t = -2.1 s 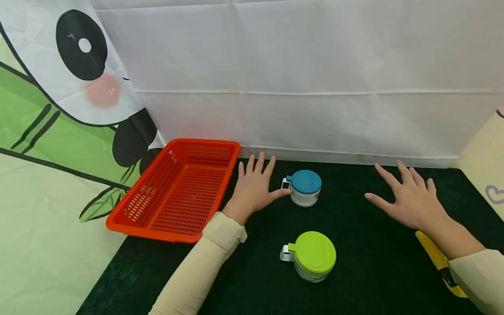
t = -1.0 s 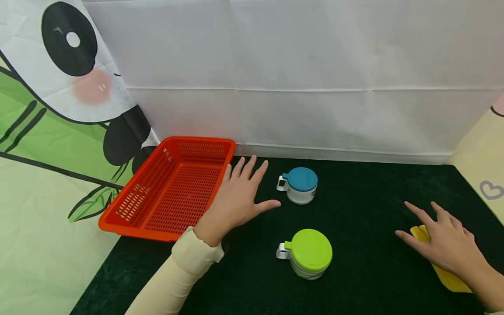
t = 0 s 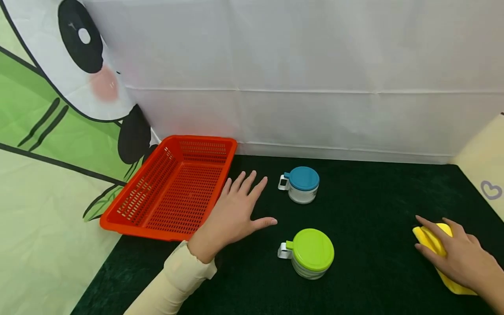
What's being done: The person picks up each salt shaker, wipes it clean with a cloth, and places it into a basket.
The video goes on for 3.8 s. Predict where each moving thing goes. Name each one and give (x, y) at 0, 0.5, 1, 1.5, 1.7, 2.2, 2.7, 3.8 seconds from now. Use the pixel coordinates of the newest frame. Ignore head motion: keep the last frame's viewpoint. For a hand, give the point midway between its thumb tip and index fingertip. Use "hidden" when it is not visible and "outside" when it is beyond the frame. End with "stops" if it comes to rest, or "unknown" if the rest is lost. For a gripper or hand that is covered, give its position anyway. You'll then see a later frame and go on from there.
yellow cloth with black trim: (439, 251) (436, 249) (437, 247) (447, 250) (451, 248) (454, 240) (447, 231) (440, 219)
right hand: (408, 228) (412, 233) (413, 238) (422, 227) (425, 224) (427, 214) (420, 205) (405, 190)

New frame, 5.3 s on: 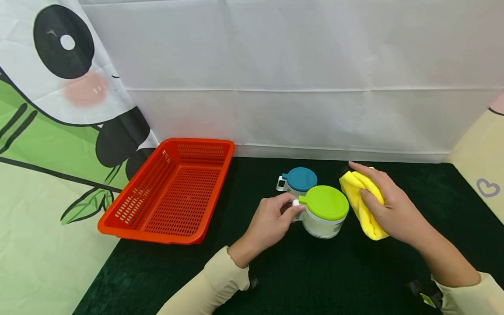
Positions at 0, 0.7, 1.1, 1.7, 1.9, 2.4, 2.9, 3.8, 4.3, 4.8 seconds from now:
green-lidded salt shaker: (324, 212) (325, 197) (325, 195) (324, 195) (326, 198) (324, 195) (325, 198) (325, 195) (321, 188) (321, 186)
yellow cloth with black trim: (364, 204) (350, 218) (355, 210) (347, 226) (356, 208) (345, 228) (356, 206) (353, 209) (344, 220) (344, 224)
left hand: (295, 207) (295, 194) (296, 192) (294, 192) (296, 195) (294, 190) (295, 194) (297, 190) (294, 186) (294, 182)
right hand: (347, 178) (343, 185) (348, 181) (340, 192) (350, 179) (338, 195) (350, 179) (349, 184) (341, 196) (335, 206)

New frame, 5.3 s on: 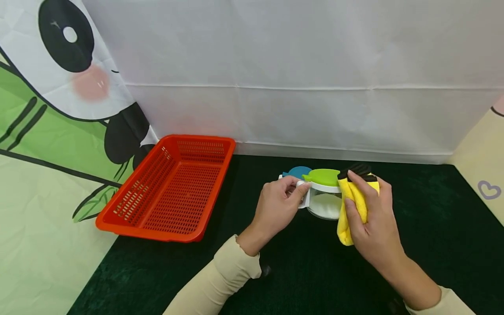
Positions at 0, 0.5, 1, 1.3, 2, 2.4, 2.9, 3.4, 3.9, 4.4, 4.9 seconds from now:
green-lidded salt shaker: (325, 192) (322, 187) (320, 186) (321, 195) (318, 198) (318, 191) (317, 191) (315, 199) (311, 192) (312, 185) (314, 184)
yellow cloth with black trim: (352, 203) (345, 220) (341, 217) (347, 198) (339, 198) (324, 224) (328, 220) (337, 202) (329, 201) (327, 215) (326, 218)
left hand: (301, 186) (295, 184) (294, 181) (300, 185) (300, 187) (294, 186) (296, 186) (298, 188) (296, 187) (290, 181) (290, 180)
right hand: (340, 189) (329, 209) (317, 215) (322, 204) (317, 209) (305, 235) (308, 227) (315, 207) (310, 212) (309, 219) (306, 217)

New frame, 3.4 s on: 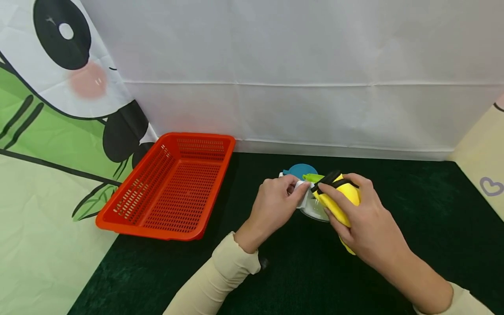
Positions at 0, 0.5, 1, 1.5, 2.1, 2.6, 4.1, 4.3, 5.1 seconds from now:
green-lidded salt shaker: (316, 197) (311, 190) (313, 183) (315, 182) (316, 180) (323, 188) (321, 185) (325, 188) (334, 203)
yellow cloth with black trim: (338, 199) (330, 199) (328, 213) (327, 216) (335, 197) (353, 209) (345, 217) (352, 213) (362, 230)
left hand: (298, 186) (297, 185) (291, 179) (290, 178) (297, 179) (296, 184) (295, 183) (296, 187) (298, 204)
right hand: (316, 205) (311, 210) (310, 217) (307, 215) (314, 199) (342, 183) (328, 202) (346, 183) (340, 185)

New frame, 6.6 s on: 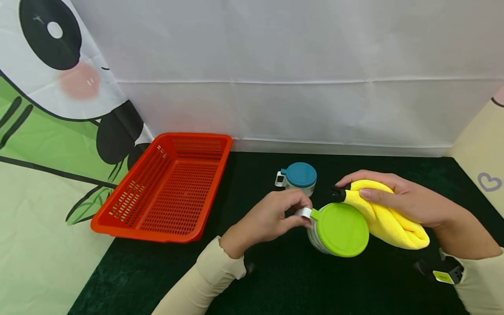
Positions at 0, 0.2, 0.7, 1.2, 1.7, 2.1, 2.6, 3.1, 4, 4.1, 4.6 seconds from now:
green-lidded salt shaker: (339, 229) (344, 238) (343, 242) (342, 245) (340, 239) (339, 227) (335, 208) (331, 202) (339, 212) stops
yellow cloth with black trim: (383, 216) (377, 220) (384, 222) (384, 224) (370, 227) (371, 217) (369, 208) (362, 225) (374, 234) (380, 225) (366, 235)
left hand: (303, 220) (306, 221) (307, 224) (307, 224) (304, 220) (302, 211) (298, 201) (295, 198) (301, 205) (302, 206) (300, 202)
right hand: (343, 191) (335, 197) (340, 202) (340, 205) (327, 201) (332, 187) (339, 173) (336, 183) (347, 191) (353, 187) (339, 191)

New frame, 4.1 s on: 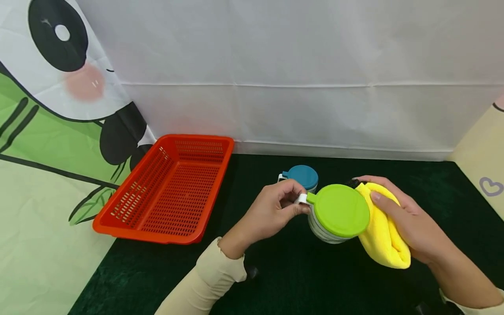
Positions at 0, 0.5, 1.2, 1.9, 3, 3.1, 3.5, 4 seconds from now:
green-lidded salt shaker: (338, 214) (337, 214) (331, 203) (330, 205) (325, 205) (325, 205) (318, 201) (317, 208)
yellow cloth with black trim: (381, 227) (367, 238) (379, 226) (365, 208) (358, 212) (361, 209) (351, 218) (349, 223)
left hand: (302, 208) (301, 204) (296, 198) (300, 199) (295, 198) stops
right hand: (354, 190) (340, 193) (357, 190) (345, 186) (332, 200) (334, 195) (326, 207) (324, 214)

